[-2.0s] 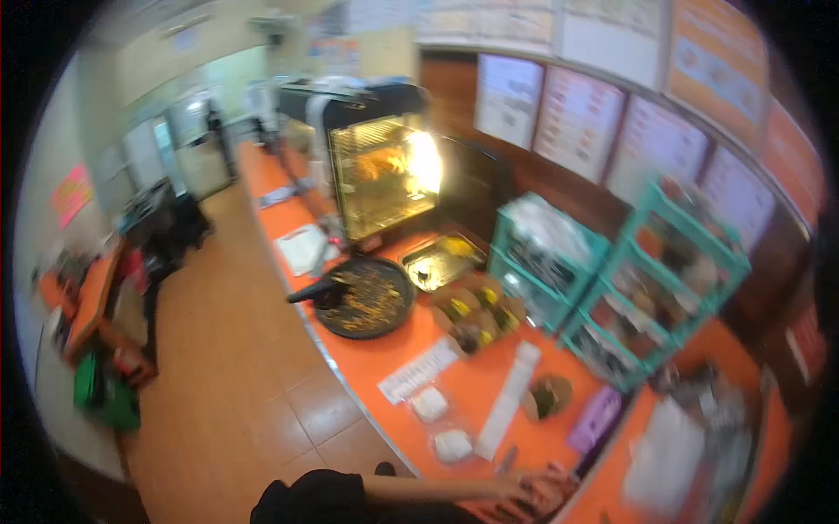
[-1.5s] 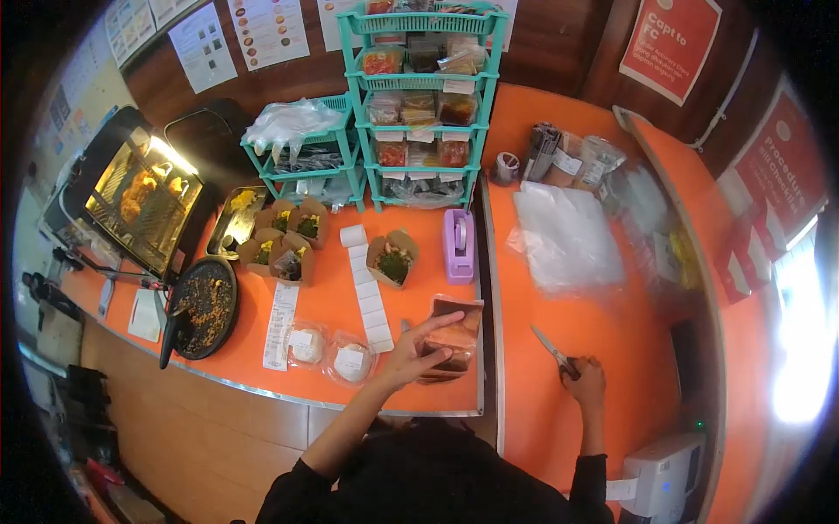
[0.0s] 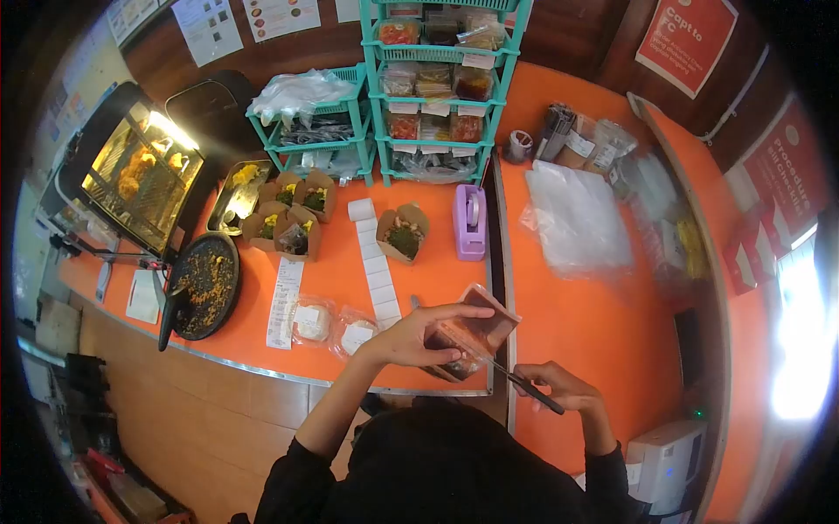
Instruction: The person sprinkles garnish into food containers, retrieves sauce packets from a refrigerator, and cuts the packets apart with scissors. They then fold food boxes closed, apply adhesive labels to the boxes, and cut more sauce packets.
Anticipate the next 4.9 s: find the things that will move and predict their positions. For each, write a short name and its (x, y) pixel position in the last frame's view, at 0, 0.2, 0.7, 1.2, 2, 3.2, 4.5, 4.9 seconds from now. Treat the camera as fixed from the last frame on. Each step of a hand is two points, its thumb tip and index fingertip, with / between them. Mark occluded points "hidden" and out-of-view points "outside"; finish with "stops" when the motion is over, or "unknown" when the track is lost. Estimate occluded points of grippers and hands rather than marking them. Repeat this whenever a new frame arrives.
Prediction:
black-handled scissors: (506, 373) (504, 372) (503, 378) (505, 376) (497, 371) (573, 344) stops
strip of dark sauce packets: (468, 337) (467, 336) (471, 354) (483, 361) (485, 374) (441, 329) stops
single dark sauce packet: hidden hidden hidden hidden hidden (473, 277) (313, 196) (313, 196)
left hand: (460, 358)/(486, 314) (461, 360)/(485, 315) (471, 366)/(494, 328) (483, 371)/(511, 338) (492, 380)/(521, 354) (464, 299)/(469, 256) (283, 299)/(279, 271) (299, 278)/(295, 241)
right hand: (522, 415)/(524, 392) (517, 409)/(530, 396) (512, 408)/(521, 407) (509, 401)/(507, 405) (503, 382)/(493, 376) (524, 298)/(529, 290) (327, 248)/(332, 247) (311, 270)/(317, 240)

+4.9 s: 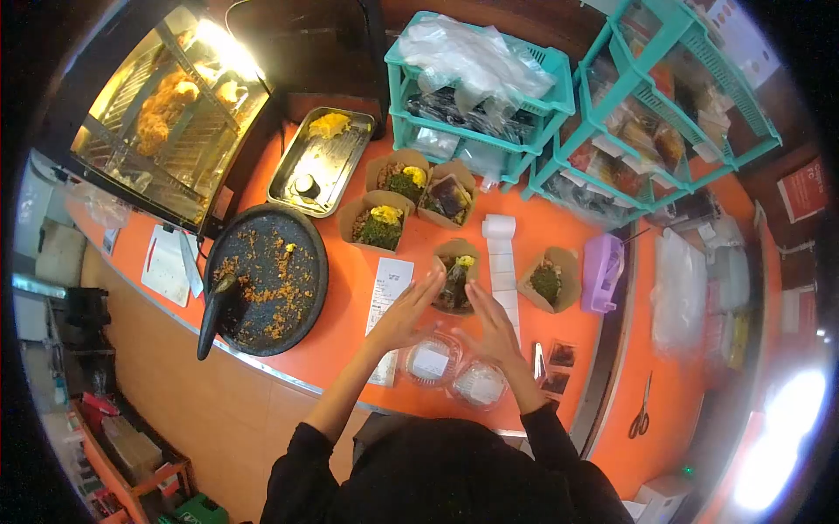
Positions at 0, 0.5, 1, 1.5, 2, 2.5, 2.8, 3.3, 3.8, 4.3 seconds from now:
brown paper food box: (455, 278) (458, 265) (457, 273) (452, 282) (466, 281) (465, 277) (463, 279) (464, 285) (472, 263) (470, 263)
left hand: (435, 321)/(440, 275) (445, 293)/(443, 288) (438, 289)/(428, 284) (440, 281)/(428, 273) (467, 288)/(465, 271) (475, 292)/(467, 283) (472, 299)/(468, 285) (460, 292)/(455, 272) (473, 274)/(470, 271) (470, 276)/(468, 272)
right hand: (461, 321)/(476, 285) (463, 291)/(469, 286) (461, 289)/(477, 282) (462, 296)/(462, 279) (478, 285)/(483, 277) (474, 286)/(477, 282) (478, 287)/(481, 277) (475, 286)/(475, 271) (481, 262)/(483, 267) (480, 265)/(482, 267)

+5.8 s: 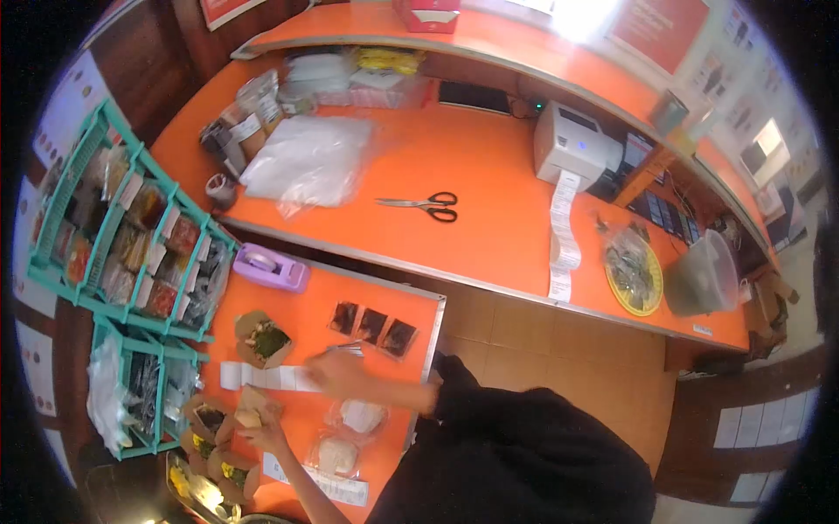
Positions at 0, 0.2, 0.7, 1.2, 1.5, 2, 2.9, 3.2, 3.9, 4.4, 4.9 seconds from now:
long strip of printed labels: (564, 238) (564, 238) (588, 253) (575, 289) (583, 275) (586, 277) (588, 321) (589, 324) (587, 325) (586, 323) (584, 300)
white adhesive label: hidden hidden hidden hidden hidden hidden hidden hidden hidden (601, 424) (578, 458)
white adhesive label: hidden hidden hidden hidden hidden hidden hidden hidden (625, 431) (667, 402) (639, 464)
left hand: (265, 408)/(236, 425) (270, 406)/(252, 423) (570, 306)/(565, 285) (564, 352)/(565, 337) (578, 347)/(579, 326) (596, 360)/(595, 330) (600, 438)/(598, 415) (605, 442)/(603, 419) (616, 451)/(612, 424) (624, 454)/(626, 437) (593, 467)/(596, 440)
right hand: (312, 376)/(316, 368) (539, 252)/(556, 242) (578, 341)/(587, 309) (562, 395)/(576, 368) (598, 329)/(602, 310) (611, 327)/(613, 309) (621, 411)/(625, 391) (625, 425)/(631, 406) (630, 432)/(637, 424) (643, 441)/(660, 419) (611, 485)/(627, 475)

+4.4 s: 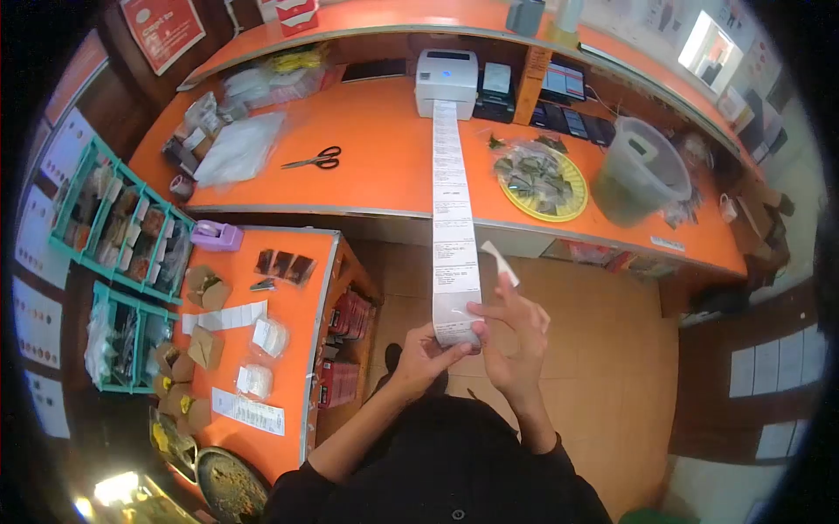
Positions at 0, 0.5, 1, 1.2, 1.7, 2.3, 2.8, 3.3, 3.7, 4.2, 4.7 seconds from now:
brown paper food box: (204, 348) (204, 348) (204, 348) (203, 346) (212, 345) (221, 351) stops
long strip of printed labels: (452, 223) (463, 205) (424, 181) (424, 181) (424, 181) (424, 181) (424, 181) (424, 181) hidden hidden hidden
white adhesive label: (456, 318) (420, 355) (202, 351) (198, 350) (216, 347) (223, 353) (221, 357) (221, 357) (221, 357) (221, 357) (225, 351)
white adhesive label: (499, 263) (431, 335) (169, 307) (169, 315) (180, 319) (205, 209) (208, 188) (239, 199) (239, 191) (197, 324) (198, 343)
left hand: (470, 348)/(474, 327) (442, 369)/(446, 336) (211, 386)/(209, 383) (194, 363)/(195, 369) (195, 357)/(201, 360) (187, 339)/(185, 342) (219, 237)/(230, 228) (230, 233)/(230, 235) (222, 238)/(220, 237) (224, 378)/(229, 380) (236, 373)/(234, 370)
right hand: (480, 324)/(493, 288) (412, 371)/(412, 350) (192, 349)/(176, 307) (185, 349)/(171, 316) (189, 339)/(181, 323) (213, 249)/(206, 224) (221, 216)/(212, 187) (255, 218)/(238, 199) (251, 224)/(238, 196) (224, 335)/(196, 325) (219, 337)/(196, 345)

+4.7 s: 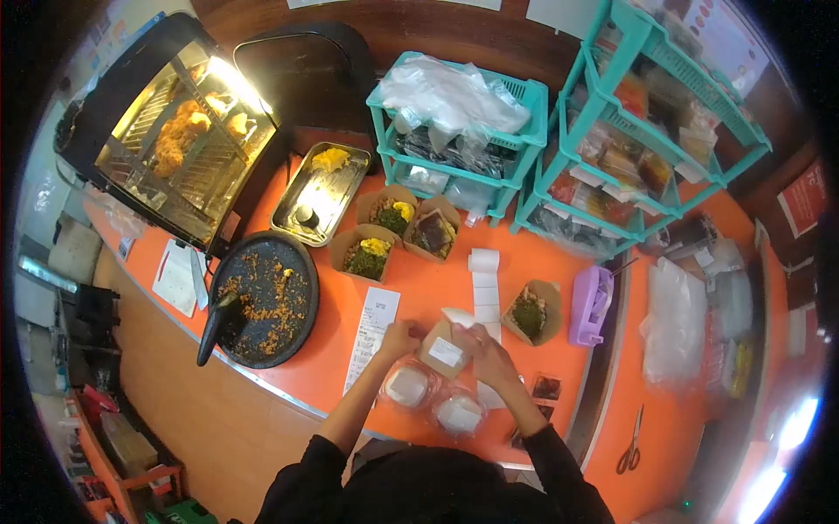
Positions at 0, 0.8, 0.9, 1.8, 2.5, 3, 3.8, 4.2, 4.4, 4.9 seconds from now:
brown paper food box: (433, 229) (453, 282) (451, 283) (437, 272) (439, 271) (437, 270) (448, 264) (445, 266) stops
white adhesive label: (458, 317) (479, 272) (468, 278) (455, 236) (462, 236) (463, 242) (473, 245) (468, 245) (469, 246) (469, 253)
left hand: (417, 338)/(423, 332) (440, 310)/(438, 269) (440, 315)/(447, 280) (425, 277)/(417, 272) (437, 266)/(437, 261) (438, 275)/(440, 265) (451, 272)/(448, 268) (451, 273)/(441, 270) (449, 275)/(439, 270) (461, 294)/(436, 263)
right hand: (464, 354)/(455, 321) (461, 306)/(480, 269) (454, 311)/(468, 277) (454, 271)/(454, 236) (448, 267)/(468, 233) (447, 268)/(466, 235) (459, 262)/(476, 232) (457, 264)/(466, 235) (457, 264)/(467, 236) (452, 272)/(472, 242)

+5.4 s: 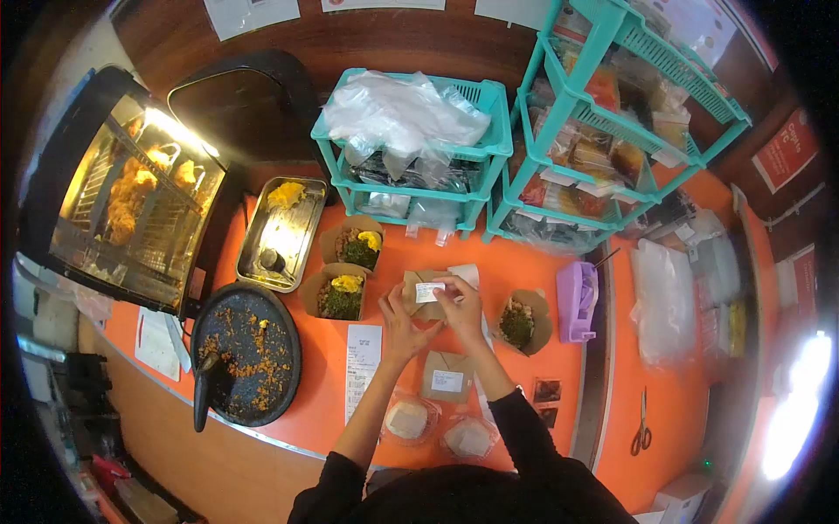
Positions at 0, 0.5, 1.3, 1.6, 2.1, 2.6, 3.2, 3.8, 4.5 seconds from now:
brown paper food box: (447, 376) (447, 376) (447, 376) (447, 376) (447, 376) (447, 376) (447, 376) (447, 376) (424, 325)
brown paper food box: (426, 293) (427, 293) (427, 295) (427, 295) (427, 295) (427, 295) (426, 296) (449, 357) (425, 301)
white adhesive label: (429, 292) (431, 296) (429, 296) (429, 296) (429, 296) (429, 296) (426, 296) (449, 361) (423, 302)
left hand: (440, 320)/(403, 286) (424, 330)/(432, 290) (546, 370)/(553, 361) (579, 343)/(580, 343) (578, 343)/(574, 341) (498, 336)/(496, 331) (396, 295)/(394, 295) (421, 360)/(428, 362) (415, 290)/(415, 294)
right hand: (434, 292)/(436, 280) (450, 298)/(463, 270) (586, 318)/(589, 320) (603, 400)/(600, 402) (599, 397)/(597, 402) (565, 352)/(568, 356) (449, 294)/(456, 285) (470, 366)/(474, 362) (439, 294)/(437, 298)

